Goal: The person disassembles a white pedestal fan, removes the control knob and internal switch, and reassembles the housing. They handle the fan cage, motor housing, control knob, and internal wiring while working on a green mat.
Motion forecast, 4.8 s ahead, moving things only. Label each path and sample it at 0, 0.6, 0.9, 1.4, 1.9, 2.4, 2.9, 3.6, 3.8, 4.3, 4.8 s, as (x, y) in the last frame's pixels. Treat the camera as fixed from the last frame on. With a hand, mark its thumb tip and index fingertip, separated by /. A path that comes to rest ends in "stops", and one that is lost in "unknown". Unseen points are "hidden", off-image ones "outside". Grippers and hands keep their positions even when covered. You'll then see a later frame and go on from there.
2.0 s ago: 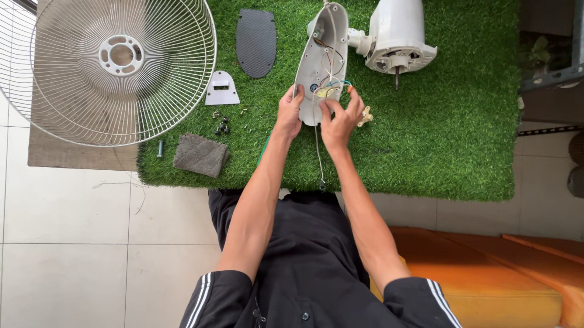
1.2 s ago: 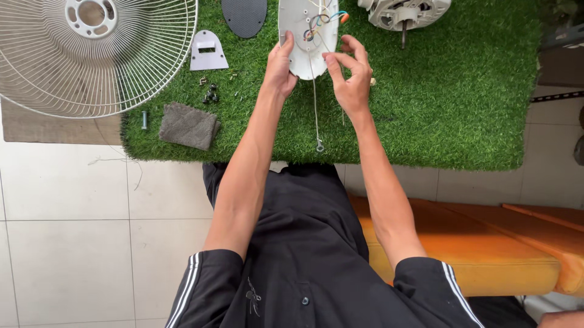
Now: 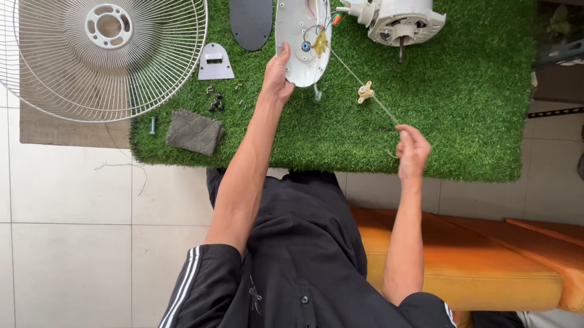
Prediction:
white fan switch housing: (303, 29) (310, 36) (317, 39) (326, 40) stops
white pull cord: (379, 102) (390, 108) stops
small white plastic knob: (367, 91) (367, 91) (367, 91) (367, 91) (367, 91) (365, 89) (381, 85) (312, 64) (319, 60) (327, 65) (327, 65)
left hand: (287, 45)/(297, 43) (293, 52)/(304, 53) (298, 57)/(306, 56) (311, 67)/(309, 54) (312, 67)/(310, 55) (311, 67)/(310, 54) (311, 67)/(311, 54) (308, 73)/(310, 56) stops
right hand: (402, 133)/(398, 127) (362, 80)/(363, 74) (339, 75)/(343, 63) (344, 75)/(345, 67) (359, 88)/(372, 76) (363, 87)/(365, 81) (381, 82)/(384, 76) (309, 63)/(313, 54) (315, 62)/(318, 52) (320, 66)/(322, 56) (318, 68)/(322, 59)

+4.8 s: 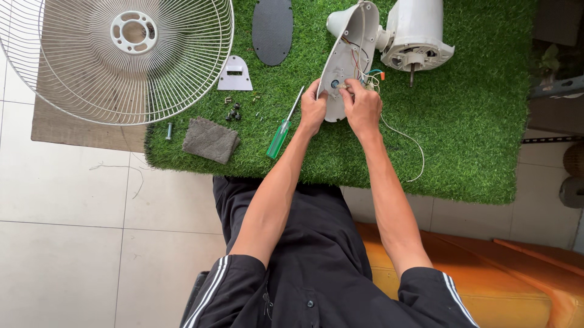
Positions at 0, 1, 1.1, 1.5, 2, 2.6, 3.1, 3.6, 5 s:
left hand: (326, 91)/(329, 78) (327, 97)/(330, 77) (327, 97)/(330, 78) (327, 97)/(329, 78) (328, 96)/(330, 77) (330, 97)/(331, 78) (332, 92)/(331, 78) (336, 87)/(332, 77) (341, 89)/(335, 79)
right hand: (341, 90)/(346, 83) (338, 88)/(342, 85) (339, 87)/(342, 82) (339, 88)/(341, 85) (343, 87)/(342, 83) (349, 91)/(346, 80) (339, 88)/(340, 79) (340, 88)/(342, 82) (351, 103)/(364, 83)

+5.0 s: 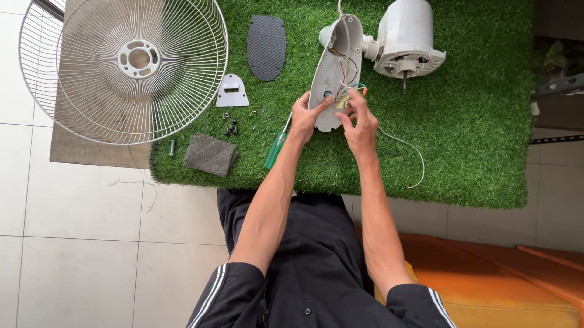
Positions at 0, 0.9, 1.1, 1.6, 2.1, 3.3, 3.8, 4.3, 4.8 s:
right hand: (339, 113)/(348, 93) (351, 105)/(354, 104) (352, 112)/(351, 99) (343, 108)/(344, 109) (336, 106)/(337, 108) (326, 106)/(331, 93) (325, 102)/(332, 95) stops

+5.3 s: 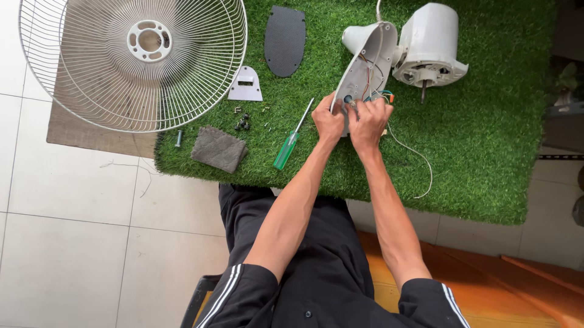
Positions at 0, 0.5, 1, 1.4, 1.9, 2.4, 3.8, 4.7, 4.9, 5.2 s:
small white plastic knob: (352, 103) (358, 102) (357, 109) (360, 106) (365, 108) (363, 115) (357, 107) hidden hidden hidden
right hand: (347, 107)/(355, 105) (350, 104)/(357, 109) (351, 109)/(358, 104) (352, 106)/(359, 103) (358, 110)/(366, 103) (353, 122)/(361, 110) (363, 108)/(362, 103) stops

